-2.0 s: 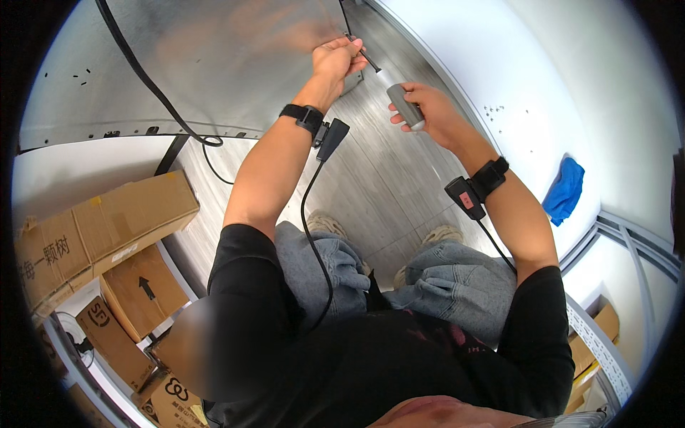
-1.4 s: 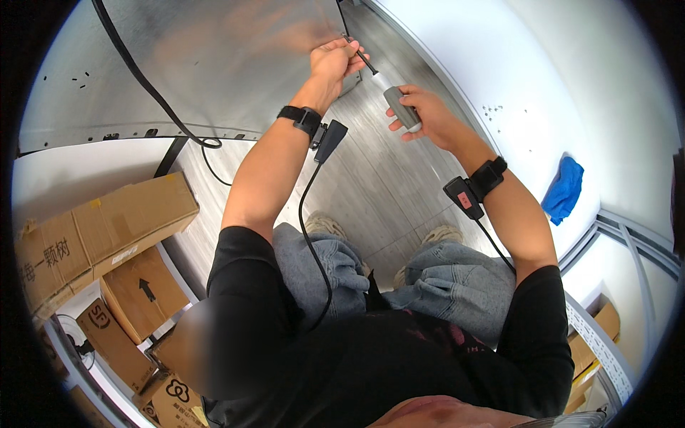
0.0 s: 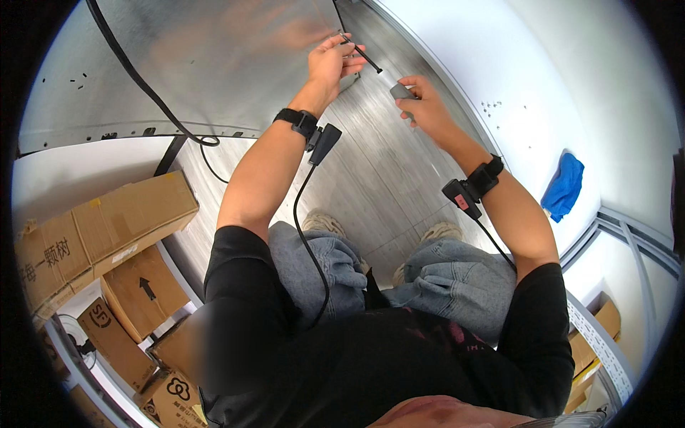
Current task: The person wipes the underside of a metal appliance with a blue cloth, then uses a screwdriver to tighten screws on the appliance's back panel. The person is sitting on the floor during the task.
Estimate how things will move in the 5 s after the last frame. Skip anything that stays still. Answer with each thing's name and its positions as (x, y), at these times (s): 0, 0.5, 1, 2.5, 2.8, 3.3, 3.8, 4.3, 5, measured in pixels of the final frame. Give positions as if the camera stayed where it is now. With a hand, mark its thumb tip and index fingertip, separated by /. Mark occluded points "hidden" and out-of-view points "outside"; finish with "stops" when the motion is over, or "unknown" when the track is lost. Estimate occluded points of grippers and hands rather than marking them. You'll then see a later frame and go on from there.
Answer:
gray and white screwdriver: (391, 85) (479, 115) (503, 191) (447, 101) (386, 93) (384, 106) stops
small metal screw: (341, 33) (427, 58) (493, 138) hidden hidden hidden hidden hidden hidden
left hand: (348, 42)/(351, 38) (425, 55)/(432, 60) (494, 134)/(493, 137) (395, 77)/(404, 78) (350, 68)/(360, 66) (353, 66)/(357, 66) stops
right hand: (396, 102)/(399, 86) (492, 136)/(485, 116) (504, 211)/(505, 195) (457, 113)/(451, 103) (397, 104)/(395, 100) (396, 111)/(393, 111) stops

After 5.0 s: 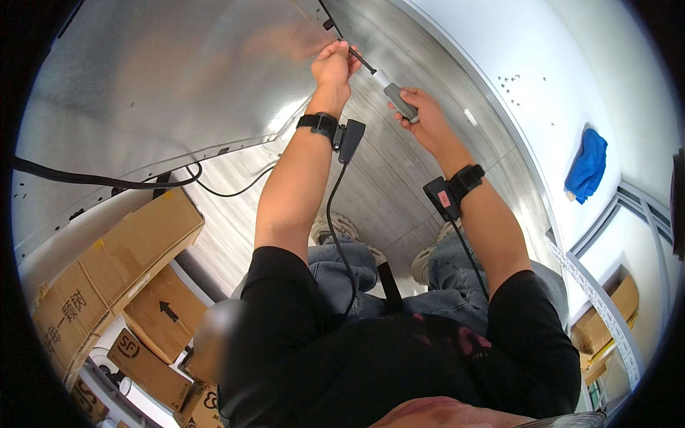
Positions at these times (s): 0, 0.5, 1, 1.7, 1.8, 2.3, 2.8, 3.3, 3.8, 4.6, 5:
right hand: (404, 91)/(398, 92) (400, 91)/(399, 91) (398, 90)/(394, 91) (391, 96)/(392, 87) (389, 100)/(393, 84) (390, 101)/(395, 84) (389, 100)/(390, 89) (394, 92)/(388, 91) (394, 94)/(389, 89) (394, 100)/(395, 90) (392, 100)/(393, 92)

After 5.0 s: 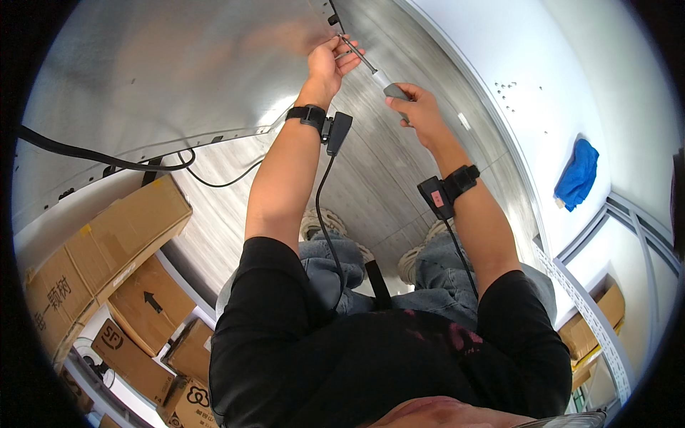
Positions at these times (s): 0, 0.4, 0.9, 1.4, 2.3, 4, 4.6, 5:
gray and white screwdriver: (384, 81) (386, 81) (385, 83) (384, 82) (384, 81) (485, 150) (392, 109) (293, 173)
small metal screw: (339, 35) (342, 35) (340, 35) (342, 36) (343, 36) (489, 81) hidden hidden
left hand: (337, 38)/(349, 38) (336, 39)/(348, 38) (337, 38)/(348, 37) (345, 38)/(350, 37) (344, 39)/(348, 36) (487, 82)/(486, 75) (359, 66)/(373, 62) (250, 140)/(262, 133)
right hand: (388, 99)/(390, 91) (394, 91)/(391, 90) (393, 93)/(389, 92) (387, 97)/(393, 87) (386, 101)/(390, 83) (476, 166)/(484, 153) (394, 132)/(395, 117) (297, 185)/(295, 177)

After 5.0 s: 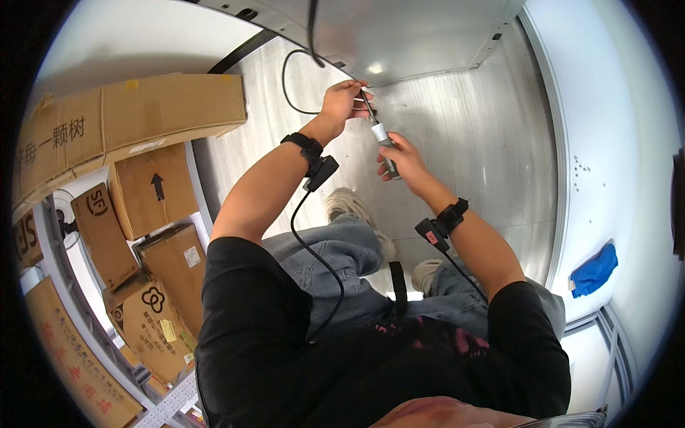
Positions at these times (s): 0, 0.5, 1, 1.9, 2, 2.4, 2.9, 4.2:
gray and white screwdriver: (381, 135) (367, 125) stops
left hand: (358, 84)/(370, 84) (340, 63)/(353, 60) (339, 62)/(351, 60) (345, 63)/(352, 62) (345, 63)/(354, 62) (353, 65)/(355, 69) stops
right hand: (383, 148)/(380, 140) (377, 141)/(369, 128) (376, 138)/(365, 127) (350, 148)/(359, 129) (356, 147)/(359, 129) (356, 150)/(367, 129) (349, 157)/(359, 131) (363, 147)/(360, 128)

